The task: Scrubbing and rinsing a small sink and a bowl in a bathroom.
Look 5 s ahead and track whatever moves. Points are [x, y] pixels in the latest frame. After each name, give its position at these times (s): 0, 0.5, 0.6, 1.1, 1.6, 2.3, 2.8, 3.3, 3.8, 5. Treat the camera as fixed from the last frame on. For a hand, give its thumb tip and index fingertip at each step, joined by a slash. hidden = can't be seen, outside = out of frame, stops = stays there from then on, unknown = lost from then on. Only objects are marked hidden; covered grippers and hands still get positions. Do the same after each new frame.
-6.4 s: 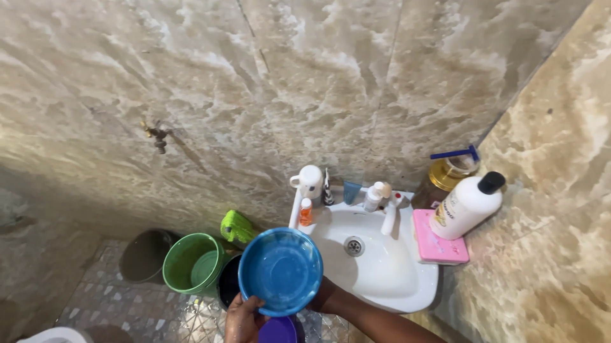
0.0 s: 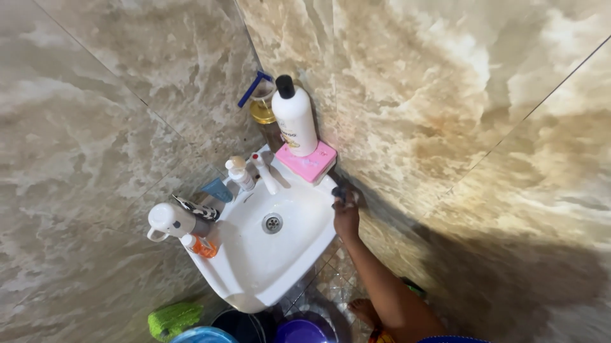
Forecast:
blue plastic bowl: hidden hidden hidden [264, 317] [252, 272] [240, 318] [241, 325] [252, 320] [254, 320] [250, 324]
dark scrubbing sponge: [339, 193] [334, 197] [333, 216] [301, 274] [294, 278] [284, 285] [324, 238] [334, 207] [338, 212] [339, 195]
right hand: [338, 198]/[345, 189] [332, 214]/[338, 191] [333, 230]/[332, 208] [298, 276]/[303, 277] [279, 261]/[279, 263] [275, 290]/[274, 287] [319, 239]/[322, 239] [341, 216]/[335, 214] [345, 225]/[337, 213] [343, 205]/[337, 194]

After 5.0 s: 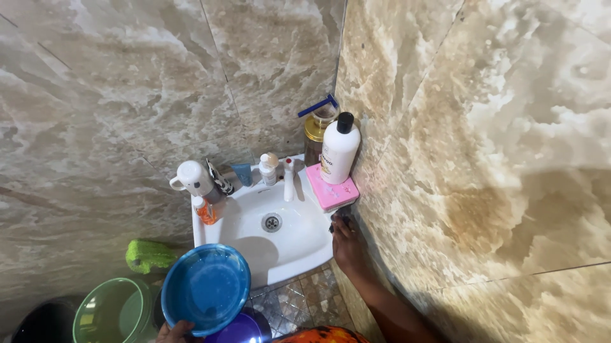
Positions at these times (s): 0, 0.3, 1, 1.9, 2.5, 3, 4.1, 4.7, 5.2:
blue plastic bowl: [206, 290] [209, 288] [214, 289] [218, 289] [226, 273] [211, 279] [161, 313] [169, 309] [161, 306]
dark scrubbing sponge: [336, 223] [339, 225] [286, 259] [284, 260] [273, 261] [264, 262] [221, 251] [235, 266] [246, 278]
left hand: [191, 321]/[188, 303] [193, 319]/[191, 300] [193, 320]/[194, 309] [199, 319]/[198, 315] [208, 299]/[204, 300] [195, 310]/[191, 310] outside/[142, 341] outside/[151, 340] outside/[143, 335]
right hand: [335, 234]/[334, 222] [336, 237]/[339, 222] [286, 263]/[284, 257] [279, 260]/[288, 261] [260, 259]/[259, 257] [262, 270]/[259, 265] [204, 281]/[211, 247] [226, 277]/[237, 251] [251, 282]/[240, 273]

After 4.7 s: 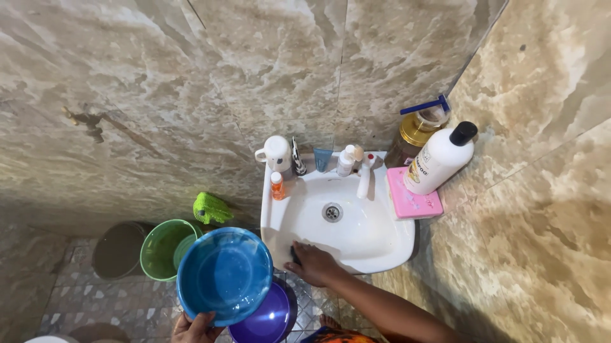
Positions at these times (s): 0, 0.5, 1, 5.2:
blue plastic bowl: [224, 276] [218, 271] [224, 265] [254, 265]
dark scrubbing sponge: [295, 254] [305, 271] [274, 248] [314, 209]
left hand: [208, 312]/[205, 302] [202, 307]/[199, 294] [202, 298]/[201, 290] [228, 286]/[230, 275]
right hand: [286, 264]/[299, 239] [309, 277]/[299, 264] [273, 249]/[269, 245] [317, 209]/[317, 202]

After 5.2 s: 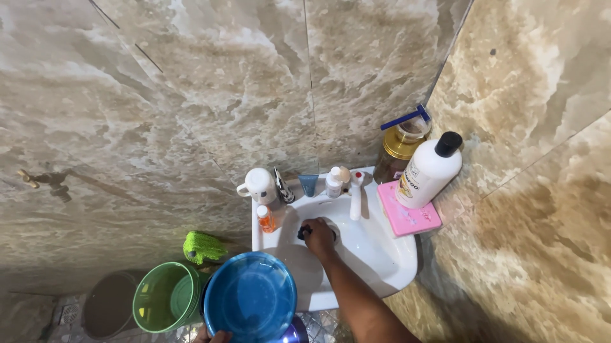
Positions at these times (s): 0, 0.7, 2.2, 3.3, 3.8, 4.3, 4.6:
left hand: [225, 325]/[226, 312] [225, 317]/[225, 310] [227, 313]/[229, 303] [223, 311]/[218, 292] [227, 312]/[217, 290] stops
right hand: [307, 230]/[306, 223] [306, 258]/[295, 229] stops

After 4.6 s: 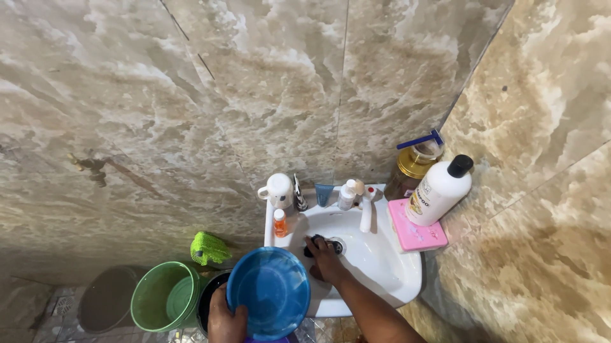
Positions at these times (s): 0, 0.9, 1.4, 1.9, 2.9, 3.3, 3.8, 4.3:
dark scrubbing sponge: [312, 246] [307, 252] [307, 250] [305, 254] [303, 254] [306, 256] [306, 267] [307, 251]
right hand: [313, 267]/[305, 238] [306, 243]/[308, 240] [306, 239]/[309, 237] [303, 245]/[306, 242] [301, 249]/[303, 247] [305, 250]/[305, 248] [299, 266]/[296, 270] [308, 241]/[310, 240]

